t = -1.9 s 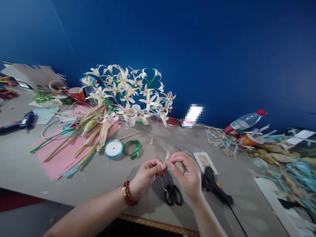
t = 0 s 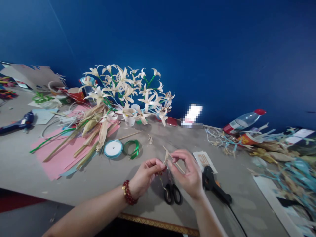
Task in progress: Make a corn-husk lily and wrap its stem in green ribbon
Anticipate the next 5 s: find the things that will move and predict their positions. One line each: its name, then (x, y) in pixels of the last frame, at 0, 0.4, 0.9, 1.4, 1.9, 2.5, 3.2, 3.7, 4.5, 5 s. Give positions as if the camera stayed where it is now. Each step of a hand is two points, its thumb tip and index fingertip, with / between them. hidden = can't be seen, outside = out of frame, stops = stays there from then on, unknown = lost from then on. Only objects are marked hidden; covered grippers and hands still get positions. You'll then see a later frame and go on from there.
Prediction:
right hand: (172, 161)/(172, 156) (169, 162)/(170, 167) (168, 163)/(166, 165) (167, 163)/(166, 165) (168, 163)/(166, 165) (168, 163)/(166, 166) (168, 163)/(167, 166) (168, 164)/(167, 168) (190, 168)/(187, 168) (217, 195)/(217, 182)

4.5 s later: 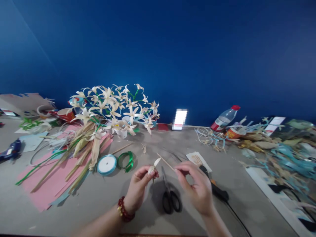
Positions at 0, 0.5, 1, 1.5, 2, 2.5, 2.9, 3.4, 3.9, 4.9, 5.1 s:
partly made corn-husk lily: (154, 168) (156, 169) (156, 168) (158, 170) (157, 170) (157, 171) (157, 171) (157, 170) (157, 170) (155, 170) (159, 174)
black hot glue gun: (214, 187) (209, 184) (212, 181) (242, 168) (192, 193) (180, 191) (180, 189) (180, 189) (178, 188) (205, 176) (207, 175)
left hand: (154, 171)/(155, 175) (155, 173)/(155, 173) (156, 173)/(156, 174) (158, 173)/(157, 175) (157, 174)/(156, 176) (157, 175)/(156, 177) (158, 174)/(156, 177) (157, 174)/(156, 177) (157, 174)/(156, 177) (156, 174)/(154, 179) (158, 180)/(157, 183)
right hand: (179, 170)/(176, 171) (214, 194)/(212, 181) (219, 190)/(215, 181) (244, 169)/(226, 165) (184, 197)/(183, 196) (176, 194)/(174, 191) (175, 193)/(175, 193) (175, 192)/(175, 194) (174, 193)/(175, 195) (204, 181)/(203, 176) (213, 182)/(210, 175)

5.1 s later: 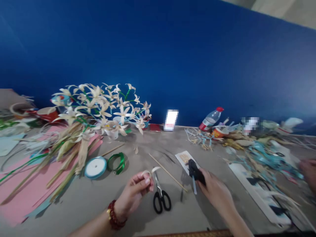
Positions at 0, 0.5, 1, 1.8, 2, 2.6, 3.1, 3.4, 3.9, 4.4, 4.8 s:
partly made corn-husk lily: (150, 174) (150, 189) (151, 189) (143, 165) (143, 165) (146, 166) (145, 166) (146, 167) stops
black hot glue gun: (195, 172) (186, 172) stops
small corn-husk petal: (136, 151) (136, 151) (136, 152) (150, 164) (150, 164) (151, 165) (150, 166) (150, 166) (151, 171) (151, 171) hidden
left hand: (149, 180)/(148, 183) (146, 194)/(146, 198) (147, 196)/(149, 198) (144, 169)/(143, 170) (144, 169)/(144, 171) (146, 170)/(146, 173) (145, 170)/(145, 172) (147, 172)/(146, 174) stops
right hand: (200, 179)/(198, 172) (150, 152)/(150, 150) (136, 150)/(137, 150) (154, 166)/(151, 162) (154, 167)/(151, 162) (155, 168)/(153, 165) (151, 169)/(153, 170) (154, 168)/(154, 169) (153, 169)/(151, 170) stops

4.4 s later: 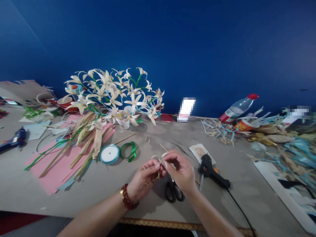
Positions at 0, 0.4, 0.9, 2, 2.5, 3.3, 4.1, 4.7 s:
partly made corn-husk lily: (159, 160) (160, 160) (160, 160) (162, 163) (163, 169) (164, 171) (164, 169) (162, 167)
left hand: (161, 166)/(159, 169) (161, 165)/(159, 168) (160, 166)/(159, 168) (161, 168)/(160, 171) (161, 172)/(162, 175) (162, 173)/(162, 177) (162, 171)/(163, 174) (160, 170)/(161, 171)
right hand: (165, 161)/(164, 162) (164, 161)/(163, 163) (164, 162)/(163, 162) (165, 165)/(164, 165) (166, 170)/(166, 168) (166, 171)/(166, 171) (165, 169)/(166, 170) (167, 172)/(165, 166)

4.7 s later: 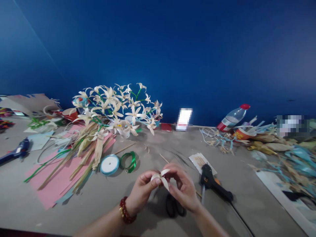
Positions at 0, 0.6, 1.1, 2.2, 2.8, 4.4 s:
partly made corn-husk lily: (161, 177) (154, 168) (153, 168) (157, 169) (158, 169) (155, 163)
black hot glue gun: (212, 182) (212, 182) (212, 182) (212, 182) (214, 179) (180, 184)
left hand: (160, 180)/(160, 181) (156, 174)/(156, 176) (158, 175)/(157, 173) (158, 175)/(157, 178) (161, 177)/(158, 177) (157, 171)/(156, 173)
right hand: (166, 182)/(164, 177) (158, 178)/(155, 180) (160, 177)/(161, 181) (239, 172)/(239, 167) (219, 186)/(214, 178) (171, 184)/(172, 186)

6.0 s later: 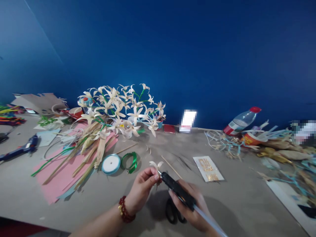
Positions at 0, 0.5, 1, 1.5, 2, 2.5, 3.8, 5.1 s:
partly made corn-husk lily: (157, 167) (156, 166) (152, 165) (151, 163) (161, 179) (156, 174) (161, 173) (159, 171)
black hot glue gun: (179, 192) (178, 191) (179, 191) (219, 183) (218, 187) stops
small corn-husk petal: (150, 151) (150, 151) (150, 151) (150, 151) (150, 151) (155, 154) (164, 172) (163, 175)
left hand: (159, 176)/(157, 177) (158, 175)/(157, 176) (155, 174)/(153, 177) (155, 172)/(153, 172) (162, 187)/(161, 188) (158, 185)/(157, 185) (162, 180)/(160, 183) (161, 180)/(160, 182)
right hand: (172, 192)/(175, 197) (172, 193)/(176, 197) (179, 194)/(179, 193) (226, 193)/(224, 185) (162, 158)/(162, 158) (152, 151)/(155, 153) (166, 172)/(167, 175) (167, 177)/(167, 177)

